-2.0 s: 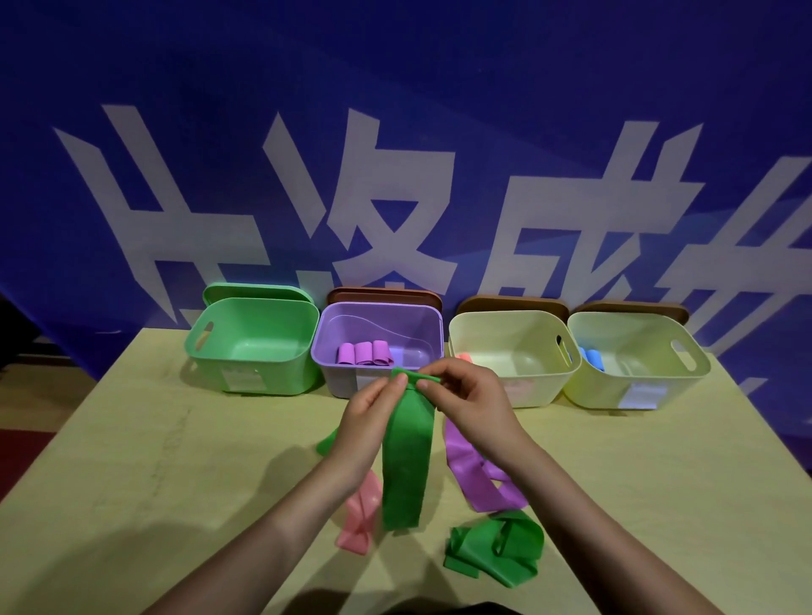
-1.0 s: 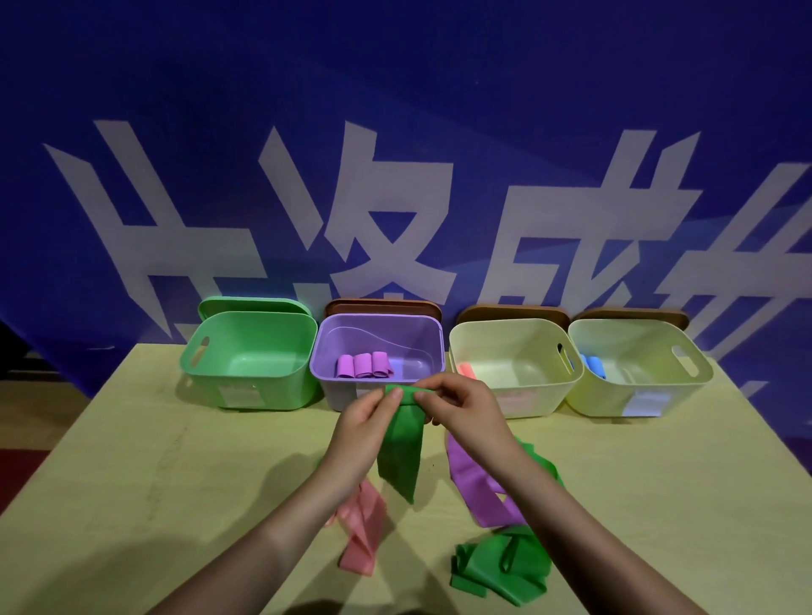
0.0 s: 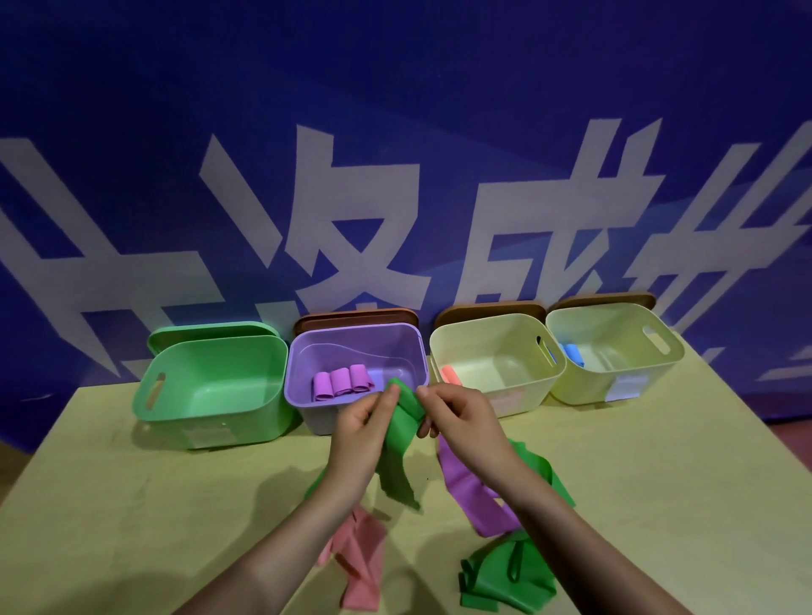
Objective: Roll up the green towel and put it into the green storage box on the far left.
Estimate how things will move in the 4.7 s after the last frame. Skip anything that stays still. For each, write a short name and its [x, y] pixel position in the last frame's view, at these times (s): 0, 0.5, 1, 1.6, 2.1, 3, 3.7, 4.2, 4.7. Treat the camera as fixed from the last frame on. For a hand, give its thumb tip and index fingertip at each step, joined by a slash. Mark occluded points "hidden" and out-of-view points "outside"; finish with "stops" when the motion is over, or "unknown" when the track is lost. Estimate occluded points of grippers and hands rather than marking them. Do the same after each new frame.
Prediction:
green towel strip: [400, 437] [399, 440] [403, 479] [412, 476] [407, 487] [414, 471] [412, 456] [415, 486] [407, 498]
left hand: [395, 385]/[407, 410] [391, 391]/[412, 401] [392, 402]/[412, 407] [394, 423]/[415, 420] [393, 431]/[412, 431] [403, 419]/[424, 424] [404, 409]/[416, 418] [430, 427]/[441, 422] [404, 421]/[434, 437]
right hand: [417, 389]/[418, 422] [407, 403]/[402, 395] [417, 407]/[404, 398] [419, 422]/[402, 411] [414, 441]/[404, 433] [416, 425]/[414, 428] [417, 413]/[407, 409] [414, 405]/[413, 405] [417, 425]/[412, 418]

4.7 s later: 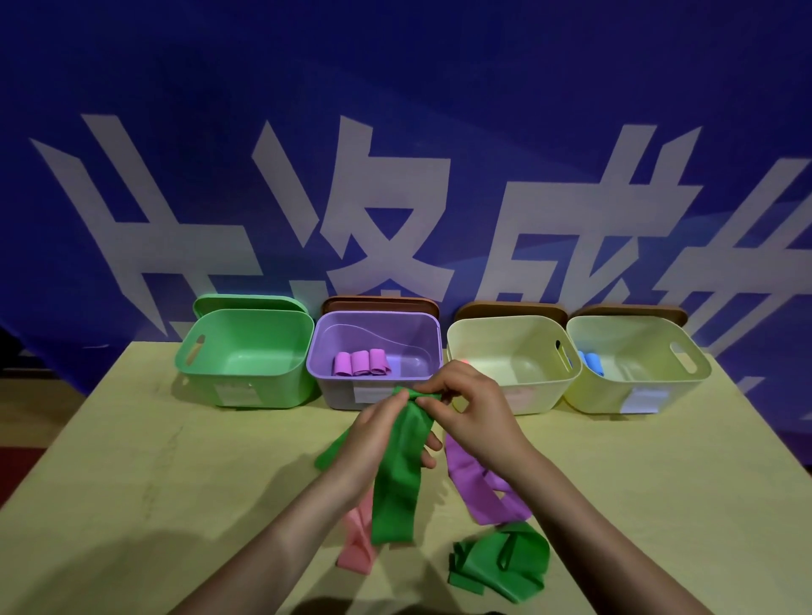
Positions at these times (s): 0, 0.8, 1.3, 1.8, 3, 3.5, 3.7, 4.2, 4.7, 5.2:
green towel strip: [402, 462] [404, 445] [403, 451] [414, 452] [413, 451] [413, 443] [413, 433] [420, 446] [422, 446] [413, 437]
left hand: [407, 392]/[434, 411] [408, 396]/[426, 409] [395, 399]/[418, 402] [408, 405]/[431, 408] [419, 404]/[430, 414] [403, 403]/[424, 397] [404, 399]/[423, 404] [411, 403]/[428, 410] [415, 408]/[433, 406] [409, 403]/[426, 402]
right hand: [420, 398]/[415, 391] [416, 389]/[415, 390] [424, 392]/[404, 379] [430, 399]/[422, 387] [434, 404]/[431, 399] [439, 386]/[423, 379] [432, 402]/[420, 406] [436, 413]/[420, 392] [427, 413]/[418, 413] [423, 406]/[417, 380]

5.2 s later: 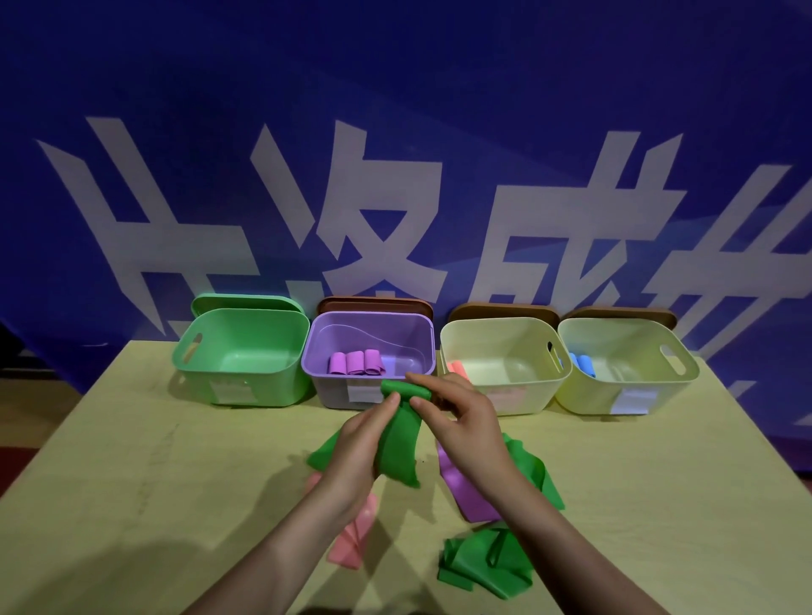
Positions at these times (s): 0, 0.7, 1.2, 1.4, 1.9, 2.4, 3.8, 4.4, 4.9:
green towel strip: [401, 430] [394, 431] [401, 440] [394, 434] [374, 432] [342, 456] [479, 402] [272, 372] [201, 352]
left hand: [398, 397]/[415, 396] [393, 399]/[407, 403] [405, 412]/[407, 430] [390, 413]/[404, 415] [368, 402]/[390, 405] [330, 429]/[351, 438] [467, 407]/[480, 401] [263, 376]/[273, 383] [196, 351]/[192, 359]
right hand: [411, 399]/[405, 374] [414, 396]/[400, 387] [412, 413]/[406, 411] [405, 409]/[399, 402] [391, 408]/[381, 388] [355, 436]/[341, 437] [490, 411]/[482, 395] [276, 378]/[272, 367] [204, 352]/[200, 347]

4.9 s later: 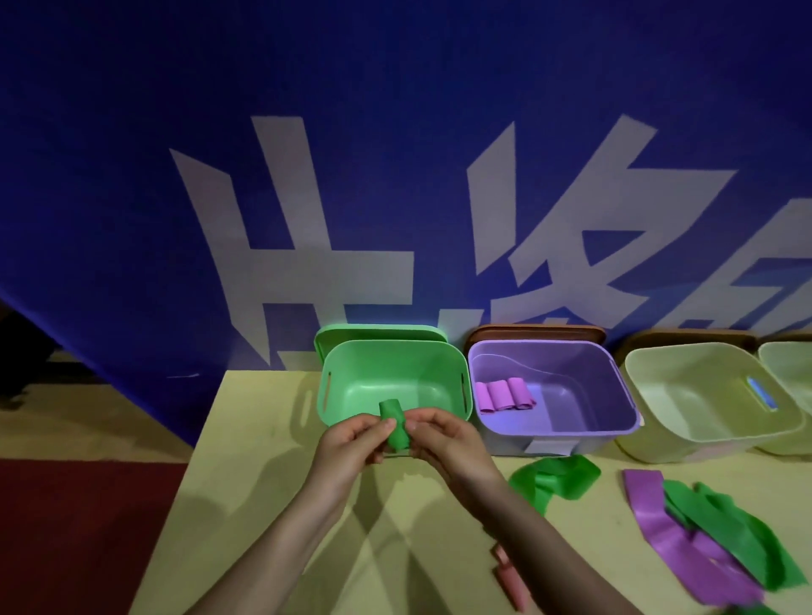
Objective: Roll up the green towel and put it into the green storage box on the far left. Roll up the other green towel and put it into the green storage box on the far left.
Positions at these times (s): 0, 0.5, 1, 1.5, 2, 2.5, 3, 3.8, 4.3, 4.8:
green towel strip: [393, 424] [363, 363] [357, 394] stops
green towel strip: [551, 479] [551, 479] [551, 479] [551, 479] [551, 479] [551, 479] [551, 479] [551, 479] [540, 487] [572, 481]
left hand: [391, 425]/[394, 438] [354, 362]/[356, 379] [322, 373]/[328, 367] [321, 372]/[329, 368] [321, 370]/[330, 368] [321, 368]/[330, 369] [366, 396]/[352, 364] [525, 503]/[503, 482] [514, 492]/[523, 498] [531, 459]/[542, 461]
right hand: [405, 428]/[402, 423] [367, 361]/[364, 355] [360, 397]/[362, 397] [349, 392]/[360, 397] [354, 384]/[360, 394] [363, 384]/[366, 394] [460, 403]/[456, 410] [593, 506]/[587, 512] [551, 519]/[537, 487] [592, 481]/[585, 463]

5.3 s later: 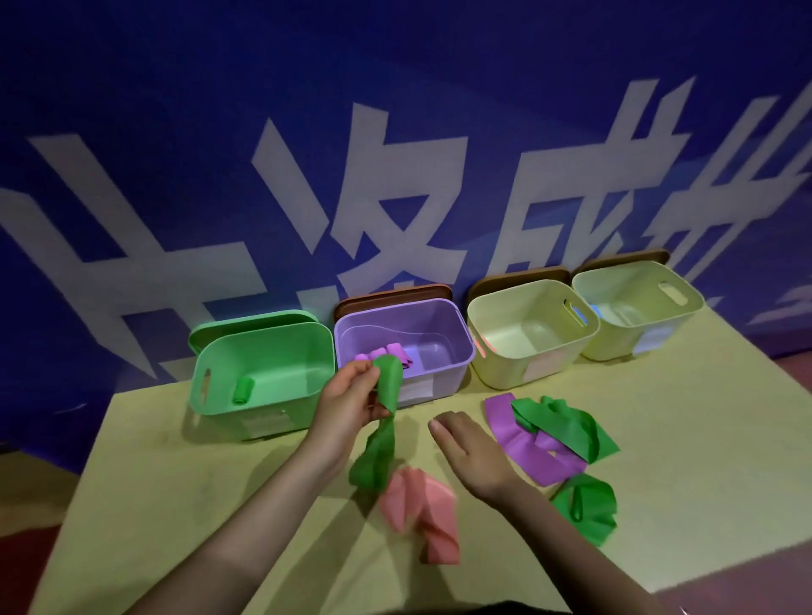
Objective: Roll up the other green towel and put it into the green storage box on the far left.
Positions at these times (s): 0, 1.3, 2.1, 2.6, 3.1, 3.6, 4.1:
green towel strip: [382, 425] [397, 439] [517, 417] [554, 369] [533, 352] [516, 354] [512, 357]
left hand: [376, 369]/[384, 370] [365, 397]/[375, 385] [492, 352]/[508, 357] [530, 333]/[539, 327] [486, 300]/[485, 297] [448, 302]/[451, 297] [447, 303]/[453, 295]
right hand: [430, 416]/[426, 437] [387, 397]/[384, 392] [512, 354]/[524, 346] [553, 331]/[556, 346] [562, 377]/[562, 382] [579, 395]/[581, 406] [584, 404]/[577, 409]

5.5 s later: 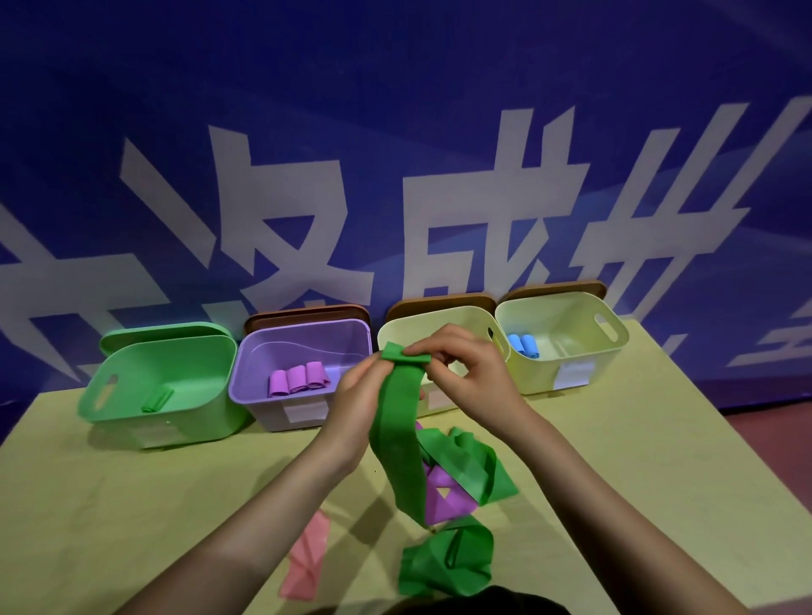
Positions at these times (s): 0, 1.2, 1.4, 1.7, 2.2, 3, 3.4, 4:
green towel strip: [397, 431] [402, 436] [400, 418] [393, 435] [396, 429] [410, 418] [410, 433] [394, 418]
left hand: [390, 357]/[412, 356] [393, 361]/[416, 370] [387, 357]/[406, 362] [386, 366]/[402, 364] [384, 364]/[403, 366] [410, 364]/[427, 375] [403, 360]/[410, 381] [382, 375]/[394, 376]
right hand: [426, 355]/[403, 347] [408, 365]/[403, 373] [403, 361]/[394, 360] [403, 368]/[393, 352] [407, 378]/[389, 365] [417, 372]/[412, 376] [408, 367]/[410, 375] [402, 375]/[390, 360]

